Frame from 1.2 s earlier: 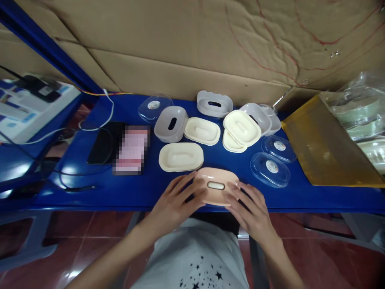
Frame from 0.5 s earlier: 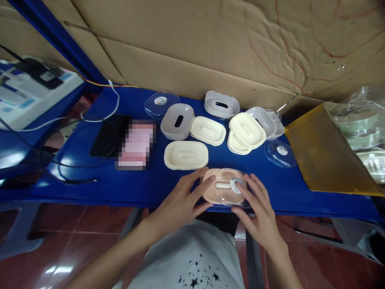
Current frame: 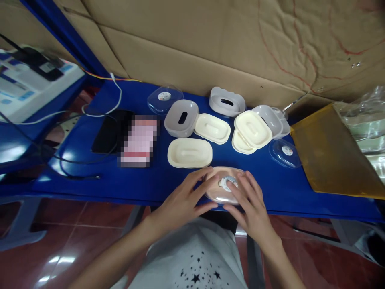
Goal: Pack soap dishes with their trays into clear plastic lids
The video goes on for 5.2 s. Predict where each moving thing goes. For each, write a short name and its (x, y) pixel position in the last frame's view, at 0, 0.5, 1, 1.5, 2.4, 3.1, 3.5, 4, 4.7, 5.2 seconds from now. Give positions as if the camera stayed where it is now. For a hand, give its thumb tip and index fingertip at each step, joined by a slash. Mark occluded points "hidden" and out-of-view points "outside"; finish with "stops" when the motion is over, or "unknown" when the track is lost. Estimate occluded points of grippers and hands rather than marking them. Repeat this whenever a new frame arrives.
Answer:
pink soap dish: (224, 186) (237, 173) (222, 156) (224, 154) (224, 154) (224, 154) (224, 154) (208, 148) (200, 146) (200, 146)
clear plastic lid: (226, 185) (238, 171) (222, 154) (224, 152) (224, 152) (224, 152) (224, 152) (208, 145) (201, 143) (201, 143)
gray soap dish: (182, 118) (182, 118) (182, 118) (182, 118) (183, 115) (220, 193) (216, 187) (217, 198) (224, 190) (223, 191)
clear plastic lid: (285, 153) (285, 153) (285, 153) (285, 153) (285, 153) (285, 153) (285, 153) (285, 153) (264, 179) (230, 191)
cream soap tray: (189, 153) (189, 153) (200, 192) (219, 187) (215, 188) (207, 173) (217, 186) (218, 197) (224, 189) hidden
cream soap tray: (253, 128) (253, 128) (253, 128) (256, 128) (239, 145) stops
left hand: (216, 204)/(220, 177) (198, 183)/(203, 165) (187, 213)/(207, 214) (201, 204)/(223, 208) (191, 133)/(187, 126) (189, 211)/(203, 209) (201, 208)/(204, 197) (198, 212)/(204, 208) (207, 204)/(212, 198) (209, 205)/(214, 187)
right hand: (227, 203)/(229, 185) (238, 191)/(243, 172) (232, 174)/(243, 148) (253, 152)/(253, 139) (226, 202)/(222, 191) (230, 211)/(230, 199) (226, 206)/(222, 192) (222, 173)/(228, 145) (265, 193)/(272, 171) (235, 210)/(244, 184)

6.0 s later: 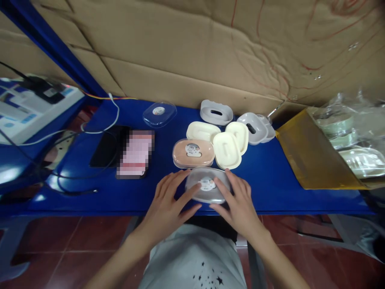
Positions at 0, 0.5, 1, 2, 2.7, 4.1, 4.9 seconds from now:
gray soap dish: (208, 186) (184, 169) stops
clear plastic lid: (208, 185) (183, 167) stops
cream soap tray: (227, 150) (226, 161) (227, 169) (224, 156) (226, 187) (236, 183) (231, 185)
gray soap dish: (252, 128) (252, 128) (254, 129) (221, 199) (219, 203) (237, 183) (232, 186)
left hand: (196, 200)/(199, 186) (181, 178)/(185, 167) (228, 208)/(234, 193) (211, 214)/(218, 205) (210, 207)/(214, 191) (225, 198)/(230, 192) (219, 201)/(223, 197)
right hand: (212, 204)/(213, 179) (231, 190)/(229, 174) (257, 150)/(254, 140) (245, 186)/(237, 178) (247, 207)/(238, 199) (247, 202)/(247, 188) (226, 124)/(223, 124)

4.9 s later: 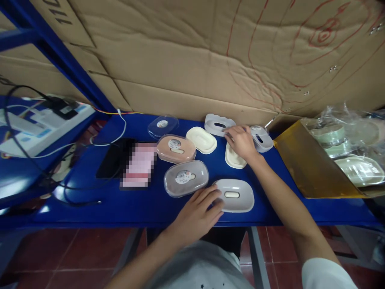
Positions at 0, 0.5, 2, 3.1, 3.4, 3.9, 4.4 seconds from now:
gray scalloped soap dish: (220, 125) (258, 165) (274, 169) stops
clear plastic lid: hidden (221, 130) (243, 210) (240, 189) (239, 188) (237, 191) (237, 195)
left hand: (221, 211)/(223, 207) (220, 211)/(227, 202) (228, 220)/(243, 206) (225, 208)/(229, 188) (222, 203)/(230, 192) (227, 206)/(229, 191) (226, 207)/(226, 190)
right hand: (226, 135)/(222, 134) (272, 169)/(270, 171) (251, 184)/(241, 192) (244, 208)/(249, 184) (242, 209)/(246, 187) (242, 210)/(243, 192) (242, 212)/(244, 195)

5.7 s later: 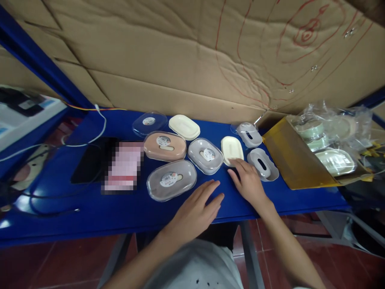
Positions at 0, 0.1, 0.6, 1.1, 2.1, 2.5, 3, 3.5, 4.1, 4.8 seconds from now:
cream soap tray: (232, 150) (237, 163) (230, 195) (230, 194) (231, 193) (234, 196) (228, 191) (225, 190) (227, 191) hidden
gray scalloped soap dish: (263, 165) (263, 165) (263, 165) (262, 172) (231, 193) (234, 196) (230, 193) stops
gray soap dish: (249, 135) (249, 135) (249, 135) (249, 135) (249, 135) (249, 135) (249, 135) (247, 136) (240, 154) (241, 154)
clear plastic lid: (238, 128) (238, 128) (238, 128) (238, 128) (238, 128) (238, 128) (238, 128) (238, 130) (249, 152) (230, 191)
left hand: (215, 204)/(222, 196) (215, 204)/(223, 196) (219, 208)/(224, 200) (218, 207)/(224, 201) (216, 202)/(224, 193) (216, 204)/(226, 192) (218, 205)/(221, 194) (218, 207)/(218, 197) (217, 207)/(222, 189) (216, 205)/(223, 183)
right hand: (230, 171)/(228, 161) (237, 180)/(237, 175) (259, 182)/(260, 172) (285, 175)/(275, 168) (239, 211)/(241, 197) (241, 215)/(243, 202) (240, 212)/(233, 198) (243, 141)/(244, 129) (251, 161)/(248, 144) (231, 209)/(226, 194)

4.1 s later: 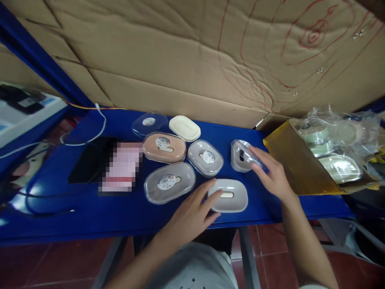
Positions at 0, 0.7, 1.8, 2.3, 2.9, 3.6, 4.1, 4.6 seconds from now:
cream soap tray: (185, 128) (185, 128) (185, 128) (185, 128) (179, 125) (259, 203) (232, 200) (225, 200)
gray scalloped soap dish: (227, 196) (227, 197) (235, 154) stops
gray soap dish: (241, 157) (242, 157) (260, 158) (226, 210) (220, 202) (221, 195) (234, 199) (226, 202)
clear plastic lid: (250, 156) (230, 196) (237, 152) stops
left hand: (216, 211)/(221, 193) (215, 210)/(223, 187) (215, 209)/(222, 196) (218, 226)/(225, 214) (213, 221)/(216, 210) (208, 213)/(214, 200) (225, 219)/(226, 207) (215, 222)/(221, 210)
right hand: (252, 165)/(250, 148) (231, 214)/(226, 199) (257, 162)/(260, 166) (242, 201)/(235, 185) (181, 135)/(188, 133) (269, 226)/(267, 219) (241, 215)/(242, 197) (238, 218)/(235, 200)

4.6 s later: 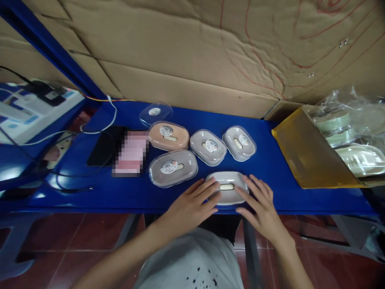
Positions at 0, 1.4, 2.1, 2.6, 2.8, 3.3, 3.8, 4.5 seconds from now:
gray soap dish: (173, 169) (173, 169) (173, 169) (173, 169) (173, 169) (173, 169) (173, 169) (190, 151)
clear plastic lid: (171, 167) (171, 167) (171, 167) (171, 167) (171, 167) (171, 167) (171, 167) (189, 148)
cream soap tray: (226, 187) (210, 186) hidden hidden hidden hidden hidden hidden
gray soap dish: (227, 189) (214, 188) (216, 189) (216, 191) (216, 191) (218, 186) (218, 186) (224, 163)
clear plastic lid: (156, 113) (234, 169) (217, 187) (218, 189) (217, 189) (220, 183) (220, 184) (226, 160)
left hand: (216, 207)/(222, 196) (200, 204)/(205, 202) (200, 202)/(211, 184) (206, 206)/(210, 185) (203, 209)/(206, 190) (143, 172)/(139, 152) (147, 192)/(143, 164) (182, 160)/(188, 147)
right hand: (239, 205)/(236, 187) (234, 194)/(240, 163) (222, 206)/(219, 185) (221, 208)/(217, 192) (221, 208)/(218, 192) (222, 203)/(221, 186) (221, 204)/(221, 186) (228, 180)/(229, 161)

